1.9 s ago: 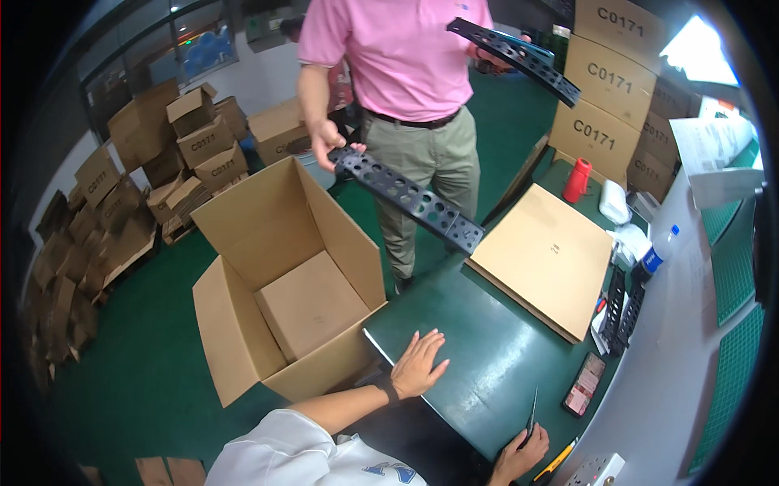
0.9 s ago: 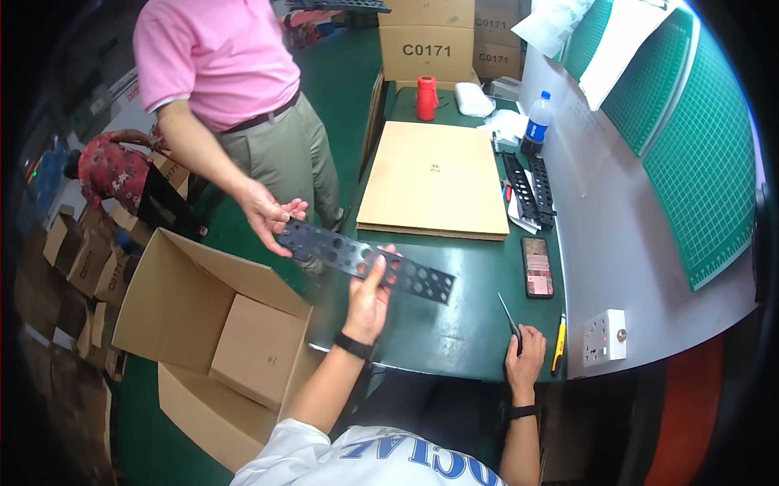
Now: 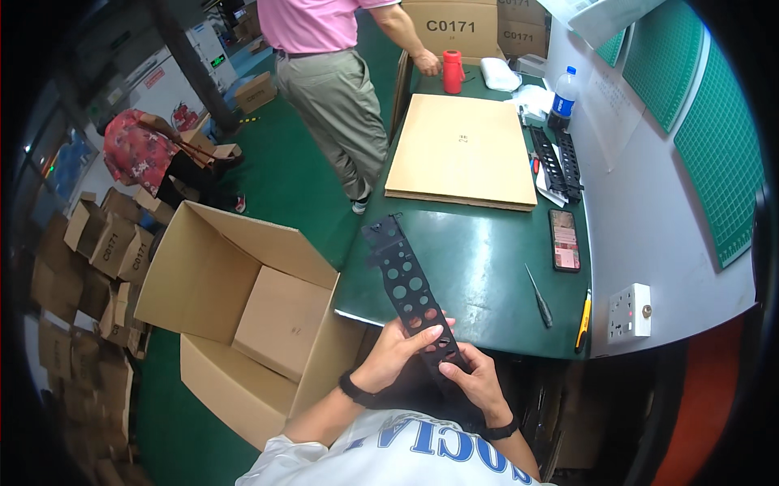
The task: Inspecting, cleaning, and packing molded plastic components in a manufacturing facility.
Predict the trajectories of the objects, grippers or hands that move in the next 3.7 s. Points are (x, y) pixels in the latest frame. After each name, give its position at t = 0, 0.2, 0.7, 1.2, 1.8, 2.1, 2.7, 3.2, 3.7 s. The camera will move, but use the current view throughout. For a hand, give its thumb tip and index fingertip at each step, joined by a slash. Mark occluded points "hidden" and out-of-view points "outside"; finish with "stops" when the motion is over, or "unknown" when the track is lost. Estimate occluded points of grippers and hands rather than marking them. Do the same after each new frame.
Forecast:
black perforated plastic bracket: (414, 301) (412, 309) (410, 329) (398, 334) (395, 334) (413, 324) (323, 305) (271, 298) (317, 337)
left hand: (437, 328)/(442, 314) (423, 326)/(430, 315) (399, 319)/(407, 306) (377, 306)/(387, 311) (361, 304)/(384, 309) (346, 306)/(345, 282) (282, 319)/(284, 298) (268, 322)/(268, 313) (309, 357)/(309, 347)
right hand: (441, 367)/(441, 345) (440, 376)/(439, 357) (440, 385)/(437, 369) (437, 393)/(436, 377) (435, 392)/(434, 377) (444, 380)/(442, 367) (458, 319)/(453, 310) (459, 312)/(455, 302) (471, 312)/(463, 302)

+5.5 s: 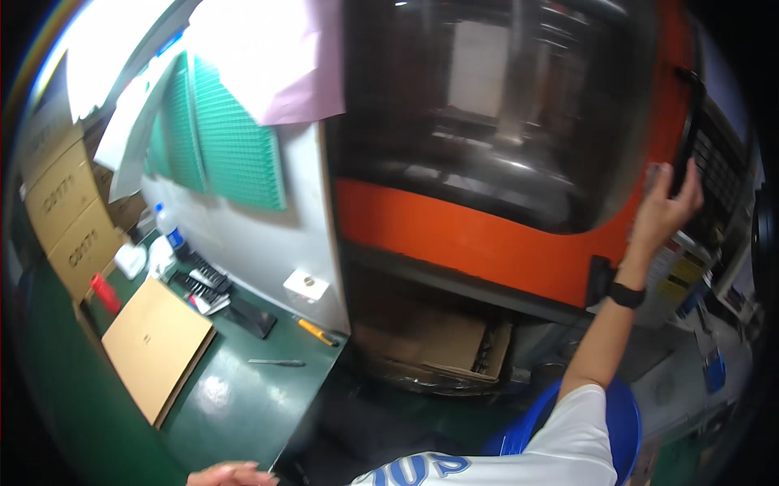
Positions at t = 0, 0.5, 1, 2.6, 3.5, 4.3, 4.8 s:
orange sliding machine door with window: (499, 152) (485, 139) (471, 128) (312, 81) (359, 79) (346, 94) (355, 95)
left hand: outside/(231, 466) (506, 359)/(493, 341) (571, 83)/(547, 45) (410, 32)/(408, 50) (422, 25)/(414, 55) (421, 32)/(417, 55) (435, 26)/(420, 46)

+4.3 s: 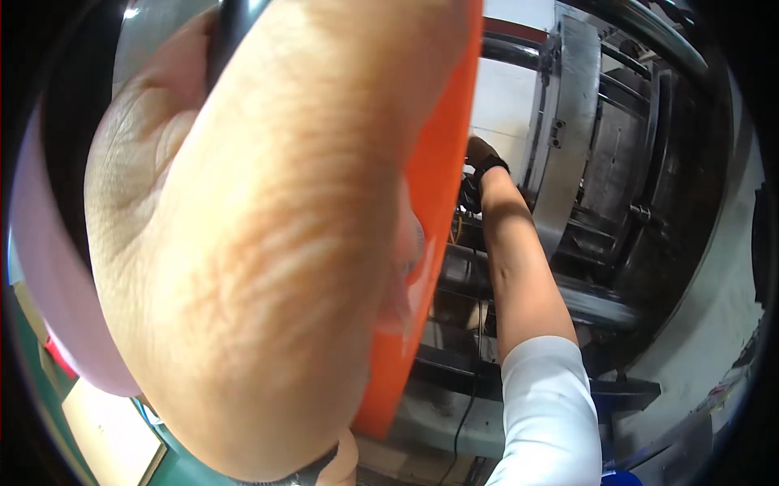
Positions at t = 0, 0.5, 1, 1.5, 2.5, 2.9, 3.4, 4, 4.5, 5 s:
black perforated plastic bracket: hidden (516, 144) hidden hidden outside outside outside outside outside outside
orange sliding machine door with window: (268, 182) (287, 185) (376, 209) (555, 228) (477, 373) stops
left hand: outside/(407, 107) outside/(424, 57) (712, 123)/(640, 138) unknown
right hand: (438, 142)/(459, 120) (523, 122)/(518, 134) unknown

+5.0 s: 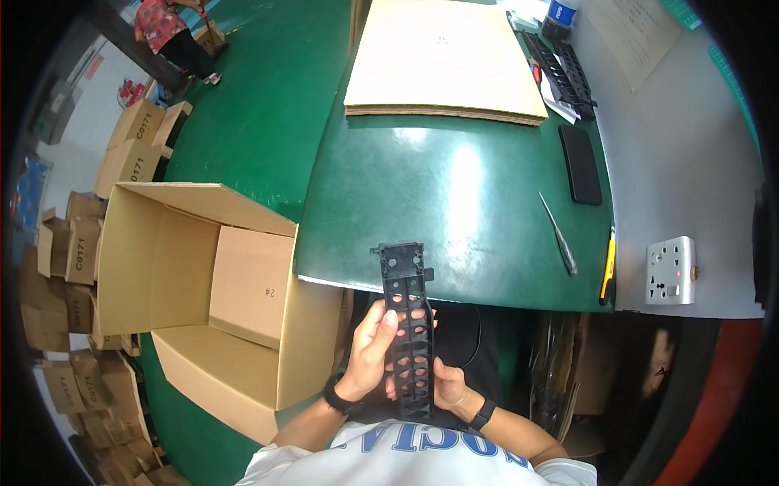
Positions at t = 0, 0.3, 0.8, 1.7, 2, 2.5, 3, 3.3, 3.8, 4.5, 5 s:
black perforated plastic bracket: (410, 333) (410, 327) (410, 316) (398, 302) (398, 300) (402, 296) (426, 271) (427, 261) (420, 259) (421, 260) (437, 266)
left hand: (389, 313)/(409, 300) (389, 303)/(411, 297) (382, 284)/(409, 279) (364, 260)/(394, 261) (358, 256)/(395, 253) (359, 258)/(396, 248) (388, 275)/(404, 260) (400, 281)/(406, 261) (400, 280)/(398, 259) (399, 275)/(407, 259) (418, 294)/(422, 273)
right hand: (440, 360)/(389, 367) (439, 353)/(387, 365) (444, 349)/(383, 365) (442, 343)/(377, 367) (442, 342)/(377, 365) (447, 339)/(378, 356) (464, 308)/(400, 320) (466, 299)/(407, 313) (462, 293)/(397, 306) (461, 296)/(407, 306) (473, 317)/(422, 321)

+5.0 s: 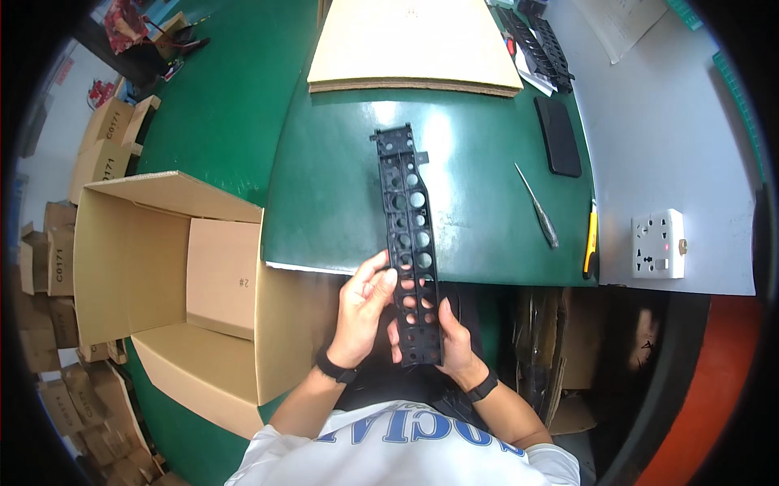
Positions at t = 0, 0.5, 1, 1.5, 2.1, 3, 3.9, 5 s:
black perforated plastic bracket: (410, 243) (416, 264) (386, 298) (409, 318) (413, 319) stops
yellow utility knife: (592, 239) (592, 239) (592, 239) (600, 226) (482, 296) (483, 300) (486, 295) (487, 293)
left hand: (391, 274)/(396, 252) (414, 286)/(411, 254) (354, 284)/(406, 279) (408, 316)/(427, 311) (413, 321)/(433, 318) (415, 322)/(434, 321) (416, 321)/(433, 323) (415, 322)/(431, 327)
right hand: (452, 295)/(398, 302) (400, 353)/(419, 318) (524, 276)/(531, 259) (594, 225)/(605, 216) (468, 301)/(440, 272) (464, 303)/(429, 273) stops

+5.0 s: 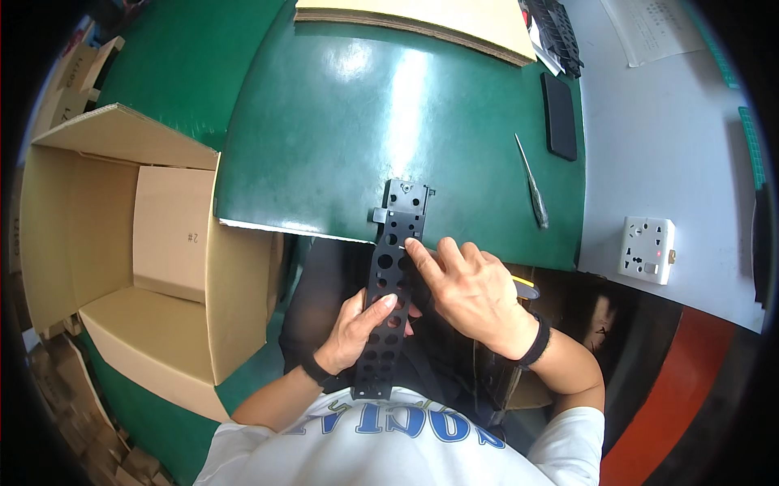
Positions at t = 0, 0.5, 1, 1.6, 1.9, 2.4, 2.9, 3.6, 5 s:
black perforated plastic bracket: (391, 292) (391, 291) (383, 233) (394, 204) stops
yellow utility knife: (475, 270) (455, 250) (455, 273) (455, 299) (455, 298) (456, 296) (458, 294) (460, 291) (463, 290)
left hand: (392, 295)/(406, 300) (392, 297)/(405, 295) (380, 269)/(404, 270) (356, 244)/(399, 259) (357, 245)/(398, 258) (354, 246)/(391, 261) stops
right hand: (447, 279)/(413, 239) (399, 250)/(423, 200) (454, 255)/(454, 219) (426, 305)/(403, 270) (424, 306)/(403, 269) (424, 306)/(402, 270) (426, 301)/(408, 267) stops

